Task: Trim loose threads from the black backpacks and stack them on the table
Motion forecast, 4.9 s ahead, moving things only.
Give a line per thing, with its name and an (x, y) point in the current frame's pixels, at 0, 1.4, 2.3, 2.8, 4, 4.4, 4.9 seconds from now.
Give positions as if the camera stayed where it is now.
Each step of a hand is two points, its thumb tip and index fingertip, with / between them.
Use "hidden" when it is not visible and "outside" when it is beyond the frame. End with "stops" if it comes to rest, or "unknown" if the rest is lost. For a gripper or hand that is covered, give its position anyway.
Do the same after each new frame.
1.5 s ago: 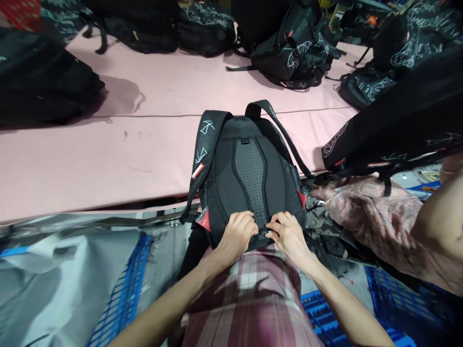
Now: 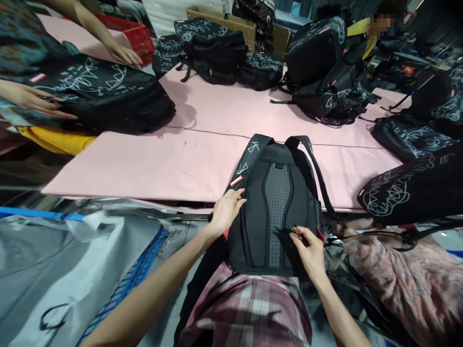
black backpack with white print: (275, 207) (272, 212) (267, 220) (267, 224) (268, 221) (270, 220) (278, 227)
small thread snips: (295, 232) (286, 192) (281, 197) (287, 206) (277, 173) (280, 173) (305, 191)
left hand: (243, 201)/(244, 192) (250, 173)/(256, 165) (274, 168)/(267, 176) (269, 190)/(267, 190) (271, 182)/(270, 186) (274, 176)/(276, 182) (268, 204)/(273, 209)
right hand: (293, 236)/(293, 233) (280, 195)/(281, 193) (281, 189)/(283, 194) (291, 202)/(282, 201) (278, 180)/(279, 179) (281, 176)/(280, 176) (303, 193)/(298, 189)

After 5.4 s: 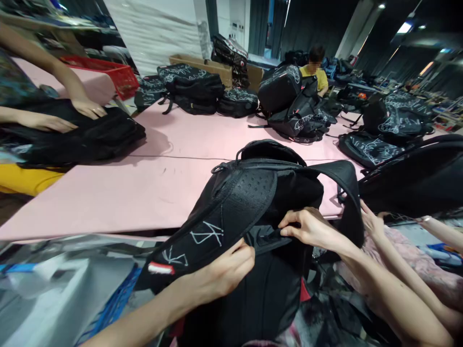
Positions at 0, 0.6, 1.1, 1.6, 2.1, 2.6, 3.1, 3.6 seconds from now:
black backpack with white print: (250, 255) (249, 258) (250, 256) (248, 253) (245, 256) (239, 254) (236, 234) (236, 233)
small thread snips: (282, 230) (280, 232) (286, 217) hidden hidden hidden (264, 196) (252, 213)
left hand: (240, 262)/(252, 257) (247, 257)/(255, 265) (255, 241)/(257, 247) (253, 216)/(252, 219) (244, 212)/(245, 215) (233, 210)/(235, 213) (205, 220)/(203, 212) (176, 181)/(178, 183)
right hand: (282, 231)/(279, 230) (280, 235)/(279, 233) (276, 220)/(275, 221) (266, 215)/(267, 215) (261, 218)/(262, 218) (247, 214)/(249, 215) (258, 201)/(261, 187) (252, 213)/(251, 204)

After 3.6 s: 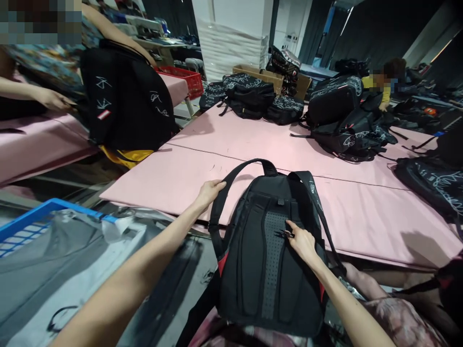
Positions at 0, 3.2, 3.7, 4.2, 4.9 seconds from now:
black backpack with white print: (271, 251) (270, 243) (289, 252) (283, 250) (281, 249)
small thread snips: (288, 232) (352, 284) (351, 266) (340, 270) (337, 264)
left hand: (228, 185)/(227, 185) (322, 343)/outside (332, 259)/(329, 252) (326, 253)/(321, 256) (322, 253)/(320, 258)
right hand: (289, 232)/(287, 221) (356, 289)/(351, 277) (340, 265)/(338, 269) (334, 268)/(331, 271) (334, 265)/(334, 260)

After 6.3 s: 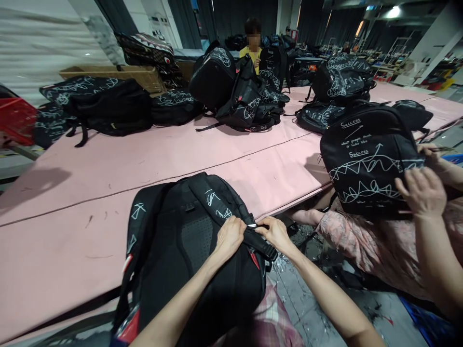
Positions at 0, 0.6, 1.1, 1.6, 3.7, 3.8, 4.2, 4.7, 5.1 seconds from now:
black backpack with white print: (199, 255) (199, 256) (203, 260) (209, 254) (225, 239) (211, 225) (154, 168) (80, 94) (84, 120)
small thread snips: (255, 227) (255, 223) (261, 218) (253, 223) hidden hidden hidden hidden (235, 168)
left hand: (242, 223)/(243, 231) (241, 226)/(241, 233) (125, 259)/(129, 256) (142, 303)/(155, 293) unknown
right hand: (256, 228)/(254, 225) (252, 227)/(251, 226) (262, 223)/(261, 220) (248, 229)/(252, 225) (277, 191)/(271, 183) unknown

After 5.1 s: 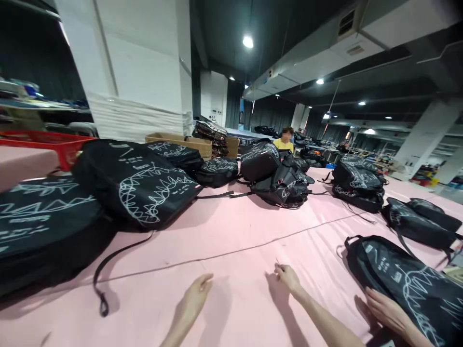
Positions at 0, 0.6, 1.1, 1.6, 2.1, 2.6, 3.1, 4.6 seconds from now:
small thread snips: (279, 267) hidden hidden outside (340, 259) (324, 242) (322, 242) hidden
black backpack with white print: (282, 188) (277, 185) (283, 184) outside (325, 291) (302, 261) (308, 255) (309, 263)
black backpack with white print: (259, 161) (259, 161) (259, 161) (259, 161) (259, 161) (245, 205) (187, 312) hidden
right hand: (274, 262)/(273, 274) (271, 190)/(271, 191) (283, 214)/(282, 220) outside (333, 257)/(330, 260) (318, 239)/(316, 242) (318, 241)/(316, 238) unknown

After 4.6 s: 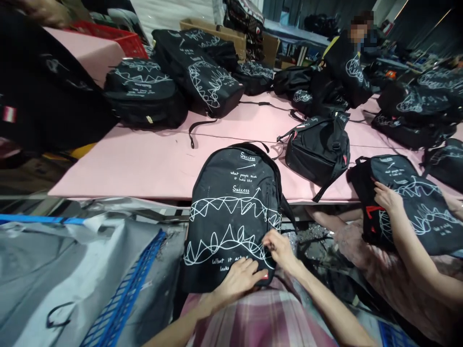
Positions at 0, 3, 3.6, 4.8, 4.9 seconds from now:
small thread snips: (268, 245) hidden (281, 191) (291, 191) (293, 196)
black backpack with white print: (231, 220) (244, 209) (238, 212) (249, 219) (249, 219)
left hand: (260, 282)/(266, 274) (212, 174)/(205, 169) (187, 182)/(187, 189) (210, 187)/(208, 195) (210, 187)/(208, 195)

